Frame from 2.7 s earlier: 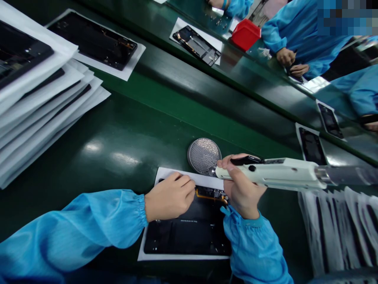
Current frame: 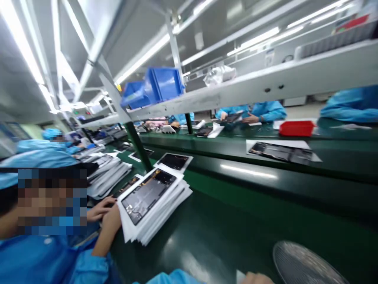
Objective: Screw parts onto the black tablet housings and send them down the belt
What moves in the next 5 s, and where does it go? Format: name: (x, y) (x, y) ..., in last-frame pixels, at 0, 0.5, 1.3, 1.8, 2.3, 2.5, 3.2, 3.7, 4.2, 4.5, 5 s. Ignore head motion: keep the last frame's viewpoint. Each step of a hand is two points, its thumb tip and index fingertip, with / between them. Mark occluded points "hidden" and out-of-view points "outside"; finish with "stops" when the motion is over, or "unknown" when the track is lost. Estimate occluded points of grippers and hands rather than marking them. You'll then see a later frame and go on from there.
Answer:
black tablet housing on white sheet: hidden hidden (324, 188) (367, 205) stops

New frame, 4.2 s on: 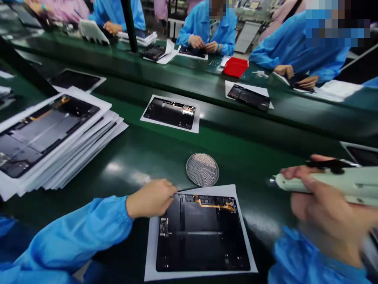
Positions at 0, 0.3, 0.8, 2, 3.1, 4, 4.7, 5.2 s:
white electric screwdriver: (334, 183) (272, 179) (244, 175) (240, 178) (268, 202) (254, 200) (250, 178) (248, 177)
left hand: (171, 197)/(173, 199) (185, 200)/(188, 200) (191, 200)/(192, 201) (191, 199)/(192, 201) (205, 203)/(201, 203) (203, 210)/(200, 209) (205, 212)/(205, 205) (206, 212)/(207, 203)
right hand: (297, 171)/(315, 163) (233, 173)/(236, 163) (215, 177)/(216, 165) (220, 177)/(223, 165) (225, 194)/(227, 183) (218, 195)/(219, 186) (222, 176)/(225, 167) (221, 176)/(222, 167)

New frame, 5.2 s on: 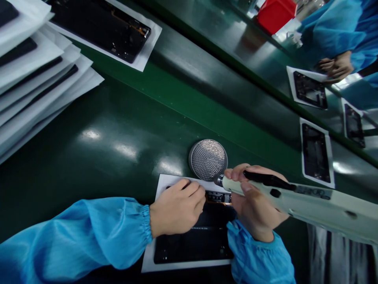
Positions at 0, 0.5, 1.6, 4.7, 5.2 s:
white electric screwdriver: (301, 200) (301, 200) (295, 226) hidden outside
black tablet housing on white sheet: (316, 152) (316, 152) (316, 152) (303, 133) (288, 171)
left hand: (204, 207)/(204, 195) (203, 208)/(204, 195) (203, 204)/(201, 197) (261, 143)/(257, 138) unknown
right hand: (242, 181)/(252, 173) (241, 181)/(251, 172) (231, 202)/(236, 193) unknown

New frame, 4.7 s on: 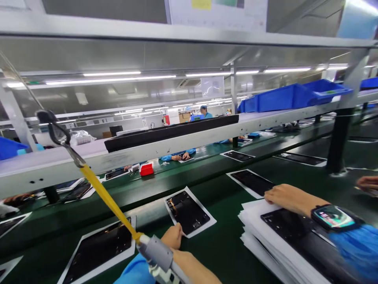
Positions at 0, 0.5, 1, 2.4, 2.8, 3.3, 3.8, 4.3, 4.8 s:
white electric screwdriver: hidden (178, 257) (212, 244) (132, 273) (127, 275) (125, 277) (123, 280) outside outside
black tablet housing on white sheet: (188, 211) (178, 259) outside outside stops

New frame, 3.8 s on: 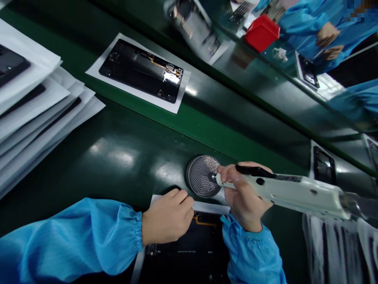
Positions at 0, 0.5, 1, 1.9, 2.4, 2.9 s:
white electric screwdriver: (286, 192) (330, 277) (292, 252) (268, 238) (316, 231) (278, 187)
left hand: (188, 213)/(185, 212) (186, 201)/(184, 204) (195, 205)/(189, 203) (191, 214)/(185, 210) (193, 215)/(189, 210) (194, 216)/(190, 211)
right hand: (234, 174)/(247, 166) (246, 227)/(261, 219) (232, 217)/(240, 207) (219, 212)/(225, 206) (246, 194)/(260, 188) (231, 170)/(243, 166)

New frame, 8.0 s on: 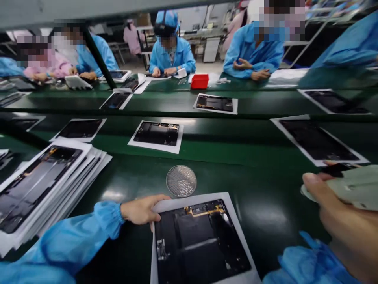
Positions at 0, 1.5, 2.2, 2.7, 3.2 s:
white electric screwdriver: (351, 189) (192, 169) (207, 196) hidden hidden
black tablet housing on white sheet: (200, 243) (184, 242) stops
left hand: (158, 221)/(171, 203) (175, 208)/(176, 211) (180, 208)/(180, 211) (187, 209)/(186, 208) (184, 216)/(184, 215)
right hand: (300, 175)/(321, 174) (181, 174)/(178, 165) (189, 198)/(188, 186) unknown

